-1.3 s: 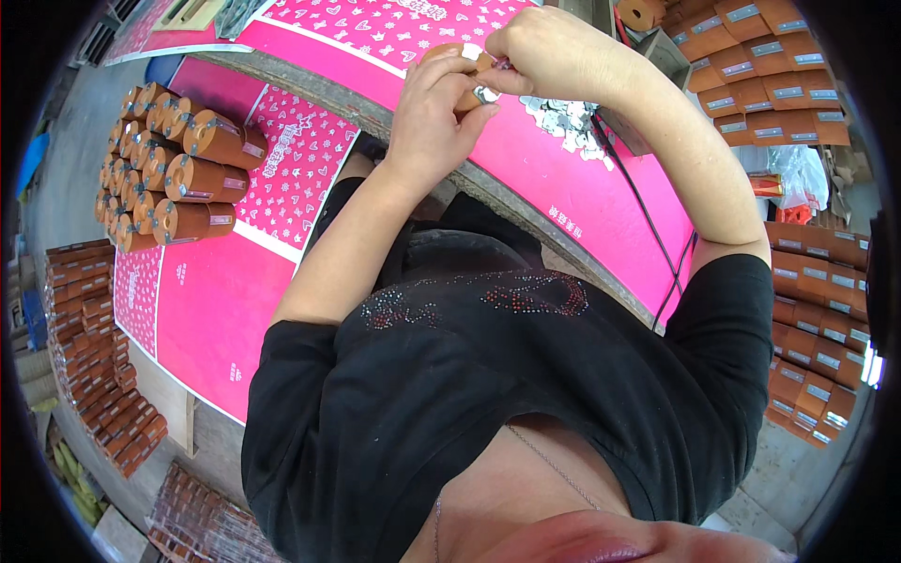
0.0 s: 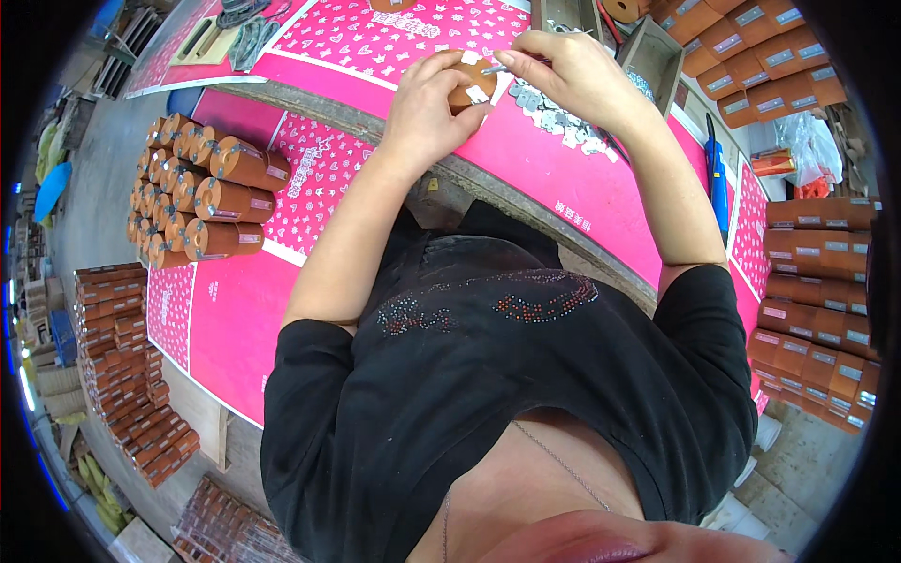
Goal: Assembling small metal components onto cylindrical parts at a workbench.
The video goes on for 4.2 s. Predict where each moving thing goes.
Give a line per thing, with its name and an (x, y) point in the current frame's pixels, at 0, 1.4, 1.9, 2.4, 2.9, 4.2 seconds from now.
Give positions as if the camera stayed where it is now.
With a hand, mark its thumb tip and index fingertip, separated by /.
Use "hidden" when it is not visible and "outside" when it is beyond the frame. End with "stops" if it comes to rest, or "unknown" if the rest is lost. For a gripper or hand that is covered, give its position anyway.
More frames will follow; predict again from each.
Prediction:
brown cylinder with metal tabs: (469, 82) (454, 83) (463, 81) (310, 116) (206, 288) (212, 269)
red-handled pliers: (515, 65) (475, 60) (491, 64) (594, 42) (564, 46) (494, 114)
left hand: (477, 109)/(463, 83) (482, 105)/(471, 83) (485, 112)/(469, 83) (329, 157)/(291, 126) (213, 283)/(203, 293) outside
right hand: (503, 64)/(515, 55) (462, 71)/(481, 68) (473, 78)/(487, 68) (589, 22)/(583, 23) (563, 35)/(559, 46) (498, 99)/(488, 112)

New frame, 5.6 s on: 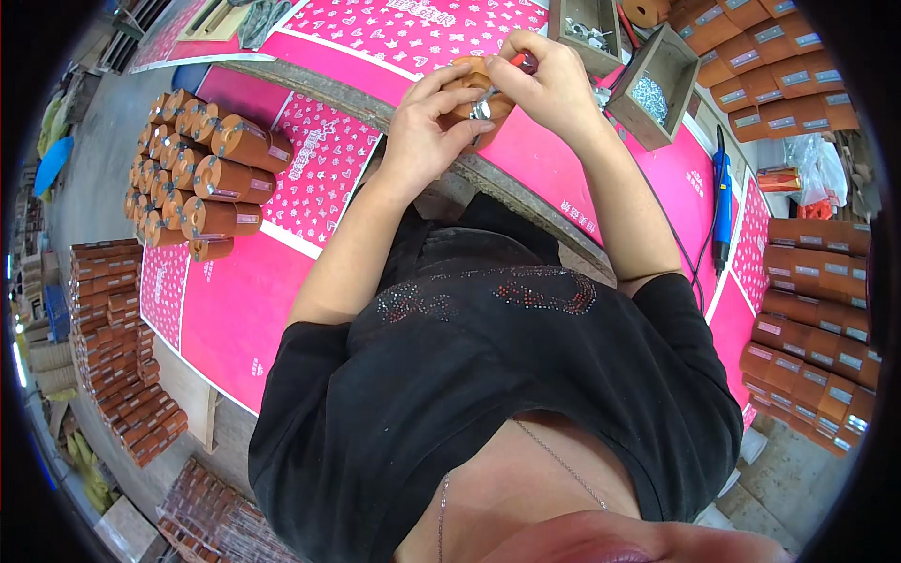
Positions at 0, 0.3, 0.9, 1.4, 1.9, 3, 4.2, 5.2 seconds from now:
brown cylinder with metal tabs: (473, 101) (479, 91) (491, 101) (495, 97) (469, 90) (474, 75) stops
red-handled pliers: (512, 70) (515, 62) (491, 74) (503, 77) (601, 56) (526, 56) (494, 52) (522, 61)
left hand: (485, 126)/(480, 94) (488, 120)/(484, 89) (505, 132)/(488, 112) (503, 130)/(496, 101) (472, 117)/(475, 86) (499, 98)/(475, 77) stops
right hand: (493, 60)/(507, 63) (491, 55)/(508, 55) (480, 80)/(491, 75) (494, 85)/(491, 74) (588, 49)/(586, 47) (502, 55)/(514, 55) (470, 67)/(492, 59) (505, 54)/(512, 57)

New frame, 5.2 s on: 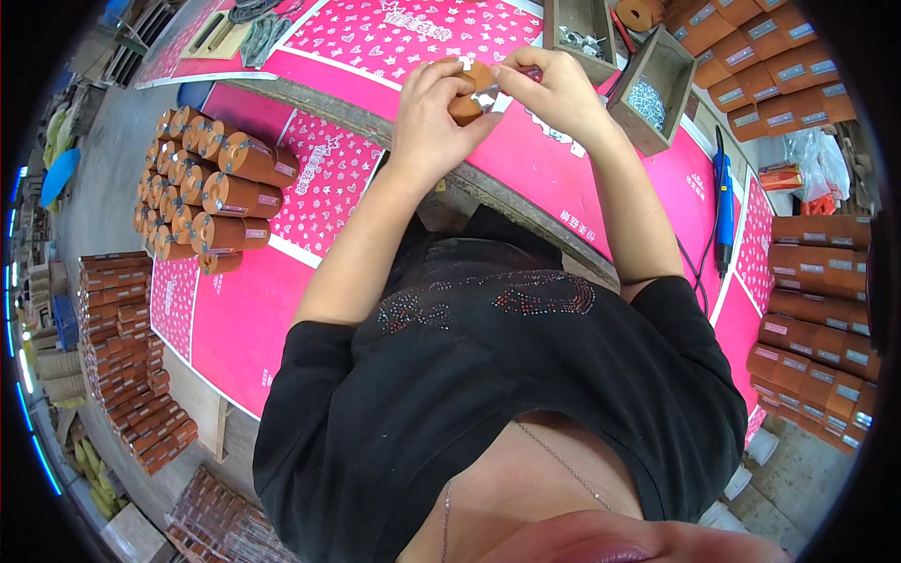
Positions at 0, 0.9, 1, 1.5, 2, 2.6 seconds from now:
brown cylinder with metal tabs: (472, 91) (464, 91) (464, 92) (464, 91) (305, 149) (193, 260)
red-handled pliers: (515, 79) (485, 67) (486, 67) (489, 75) (587, 44) (559, 84)
left hand: (488, 117)/(469, 94) (490, 114)/(469, 96) (488, 117)/(469, 95) (484, 123)/(471, 93) (302, 189)/(264, 164) (207, 253)/(190, 263)
right hand: (498, 73)/(506, 75) (468, 78)/(493, 73) (469, 83)/(493, 74) (480, 91)/(486, 76) (571, 50)/(566, 46) (538, 81)/(540, 83)

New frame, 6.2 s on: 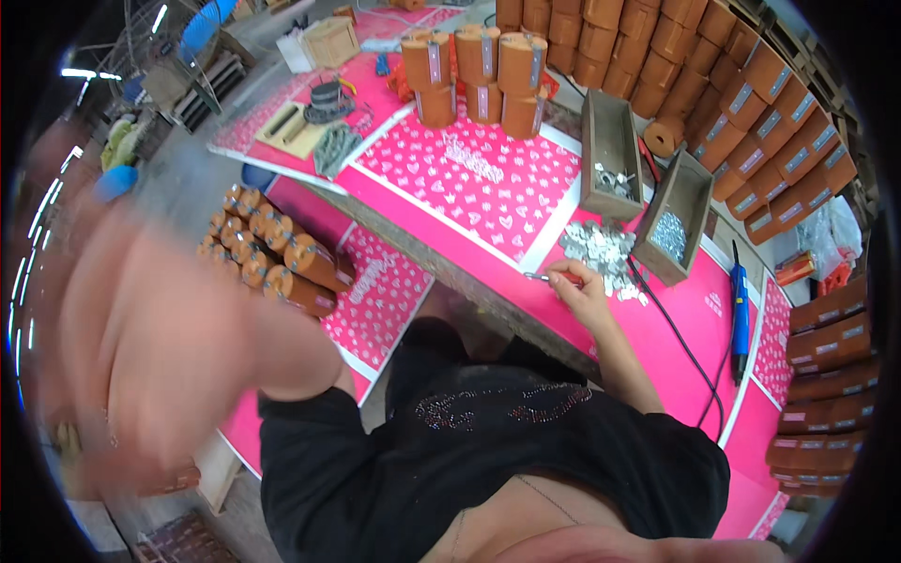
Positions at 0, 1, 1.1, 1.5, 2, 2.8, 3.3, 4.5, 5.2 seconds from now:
brown cylinder with metal tabs: (425, 61) (510, 180) (514, 232) (528, 278) (527, 272) (525, 272) (527, 276) (538, 272) (534, 274)
red-handled pliers: (560, 279) (603, 268) (625, 264) (580, 271) (564, 259) (551, 257) (602, 248) (615, 264) (597, 241)
right hand: (555, 277)/(552, 273) (587, 258)/(587, 257) (621, 246)/(621, 250) (565, 255)/(576, 263) (545, 248)/(557, 256) (538, 275)/(540, 262) (588, 255)/(584, 240) (601, 270)/(594, 238) (583, 243)/(586, 236)

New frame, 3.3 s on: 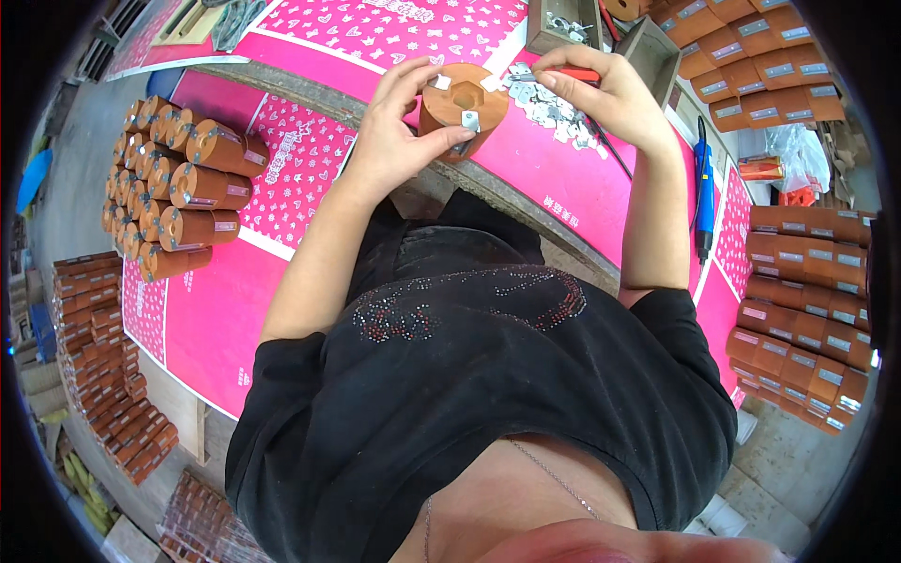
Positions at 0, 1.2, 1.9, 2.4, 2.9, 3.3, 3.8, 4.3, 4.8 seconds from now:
red-handled pliers: (560, 75) (576, 97) (553, 70) (520, 58) (516, 55) (500, 61) (500, 62) (496, 76) (501, 68)
left hand: (466, 132)/(442, 69) (513, 134)/(490, 68) (500, 120)/(485, 71) (501, 122)/(484, 69) (504, 115)/(485, 65) (501, 119)/(479, 66) (494, 137)/(471, 90) (487, 132)/(472, 95) (471, 130)/(460, 98)
right hand: (543, 80)/(536, 66) (559, 101)/(548, 67) (535, 69)/(538, 64) (501, 57)/(512, 55) (492, 61)/(511, 52) (494, 79)/(500, 59) (507, 76)/(509, 69) (505, 87)/(505, 69) (520, 76)/(520, 62)

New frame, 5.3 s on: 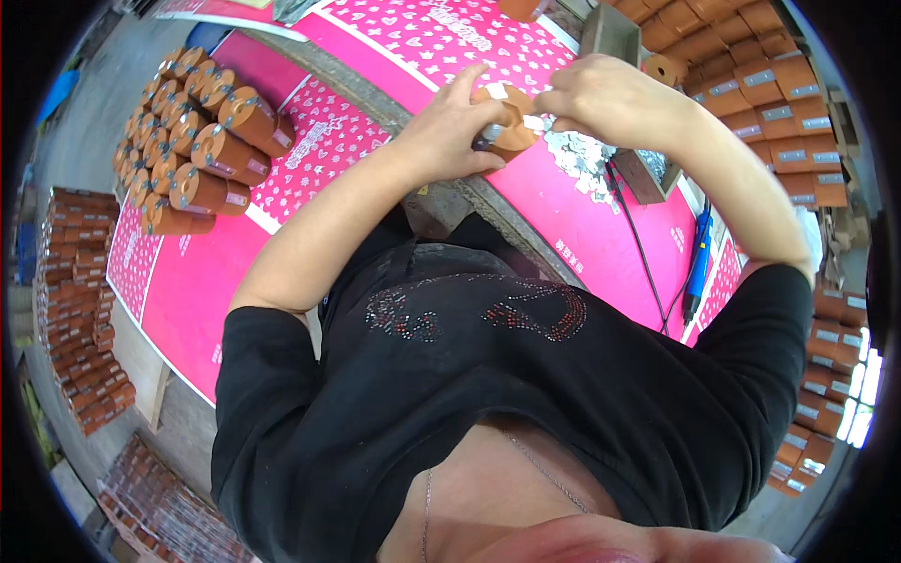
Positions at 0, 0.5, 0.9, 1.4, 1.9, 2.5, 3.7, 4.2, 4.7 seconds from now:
brown cylinder with metal tabs: (503, 121) (172, 238) (205, 262) (217, 230) (245, 221) stops
brown cylinder with metal tabs: hidden outside outside outside outside outside (502, 135) (495, 121) (494, 103)
red-handled pliers: (552, 108) (597, 121) (575, 142) (559, 155) (558, 164) (536, 162) (569, 147) (594, 160) (578, 174)
left hand: (493, 158)/(498, 119) (186, 267)/(153, 260) (214, 265)/(200, 272) (227, 230)/(206, 234) (260, 3)/outside outside (511, 165)/(508, 136) (478, 137)/(494, 110) (518, 123)/(489, 106)
right hand: (561, 117)/(556, 99) (583, 125)/(583, 103) (558, 143)/(564, 127) (545, 158)/(548, 142) (547, 160)/(545, 153) (525, 161)/(527, 150) (567, 123)/(561, 132) (605, 141)/(595, 149) (584, 157)/(577, 164)

